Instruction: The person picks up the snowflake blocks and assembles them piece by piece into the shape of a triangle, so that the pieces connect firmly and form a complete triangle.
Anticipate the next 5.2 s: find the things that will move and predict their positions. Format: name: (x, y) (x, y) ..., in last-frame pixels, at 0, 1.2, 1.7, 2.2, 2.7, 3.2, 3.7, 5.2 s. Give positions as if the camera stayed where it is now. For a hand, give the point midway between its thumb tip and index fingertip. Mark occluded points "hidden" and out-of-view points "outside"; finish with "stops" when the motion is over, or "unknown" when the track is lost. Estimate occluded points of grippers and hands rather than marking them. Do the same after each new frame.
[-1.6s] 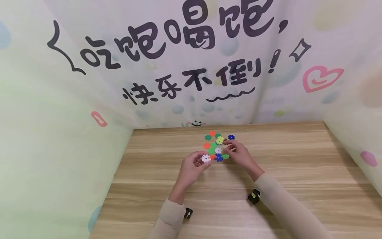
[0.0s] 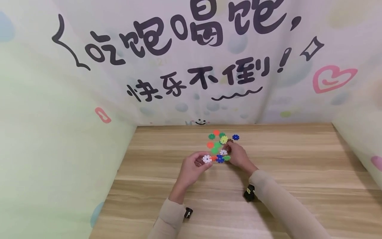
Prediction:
white snowflake block: (223, 153) (234, 153) (237, 156) stops
right hand: (225, 153) (231, 153) (234, 155) stops

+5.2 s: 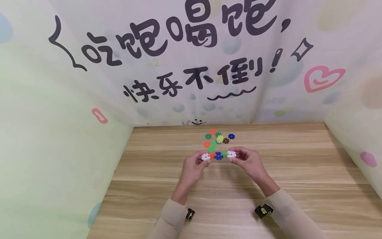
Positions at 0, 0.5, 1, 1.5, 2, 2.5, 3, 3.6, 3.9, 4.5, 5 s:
chain of linked snowflake blocks (white, orange, blue, green): (217, 156) (217, 155) (216, 154) (211, 159) (208, 163) (204, 167) (204, 168) stops
white snowflake block: (232, 155) (231, 154) (229, 159) (222, 168) (217, 174) (211, 181) (209, 184) stops
left hand: (209, 156) (207, 154) (202, 152) (199, 152) (197, 153) (197, 154) stops
right hand: (229, 154) (228, 155) (227, 159) (220, 169) (217, 168) (223, 145) (221, 137) (219, 139) (218, 140) (220, 142) (219, 143)

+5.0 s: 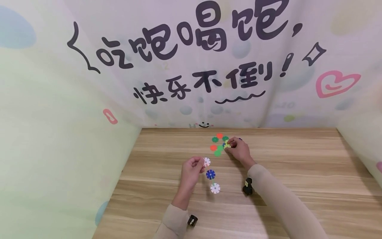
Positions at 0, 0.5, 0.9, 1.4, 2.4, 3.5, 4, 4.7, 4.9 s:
chain of linked snowflake blocks (white, orange, blue, green): (210, 173) (211, 172) (212, 173) (215, 173) (218, 176) (217, 177) (217, 178) (221, 177) (222, 177)
white snowflake block: (215, 189) (216, 188) (217, 188) (220, 188) (221, 191) (218, 193) (218, 194) (224, 193) (226, 192)
yellow snowflake block: (227, 145) (228, 148) (227, 154) (224, 157) (222, 160) (222, 164) (223, 164) stops
left hand: (203, 159) (204, 158) (206, 158) (209, 159) (212, 161) (213, 162) (214, 163) (216, 163) (218, 162)
right hand: (226, 147) (227, 147) (226, 152) (223, 154) (221, 158) (220, 164) stops

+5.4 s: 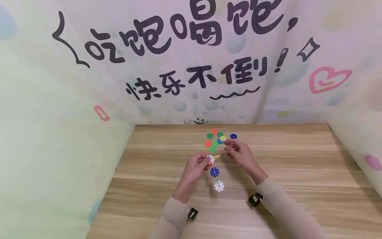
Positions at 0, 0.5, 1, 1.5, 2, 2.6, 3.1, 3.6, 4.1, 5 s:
brown snowflake block: hidden hidden hidden (227, 144) (228, 145) (231, 145) (227, 149) (226, 152) stops
right hand: (224, 145) (226, 140) (226, 140) (225, 145) (227, 148) (229, 146) (227, 147) (225, 149) (224, 150) (223, 152)

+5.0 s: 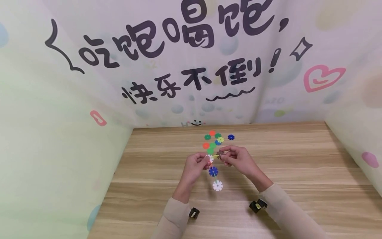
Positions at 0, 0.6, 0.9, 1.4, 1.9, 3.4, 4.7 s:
right hand: (220, 154) (219, 153) (219, 153) (227, 142) (233, 135) (230, 138) (229, 141)

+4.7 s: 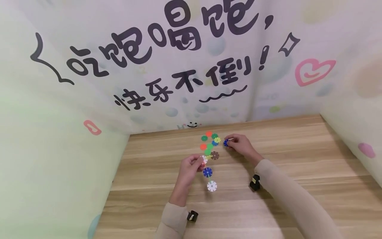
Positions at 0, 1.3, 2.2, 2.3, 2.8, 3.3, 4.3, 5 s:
dark blue snowflake block: (226, 143) (221, 149) (220, 153) (219, 154) (218, 154) (215, 155) (213, 151) (214, 152)
right hand: (225, 141) (220, 147) (220, 152) (220, 152) (219, 153) (216, 154) (217, 137) (217, 138)

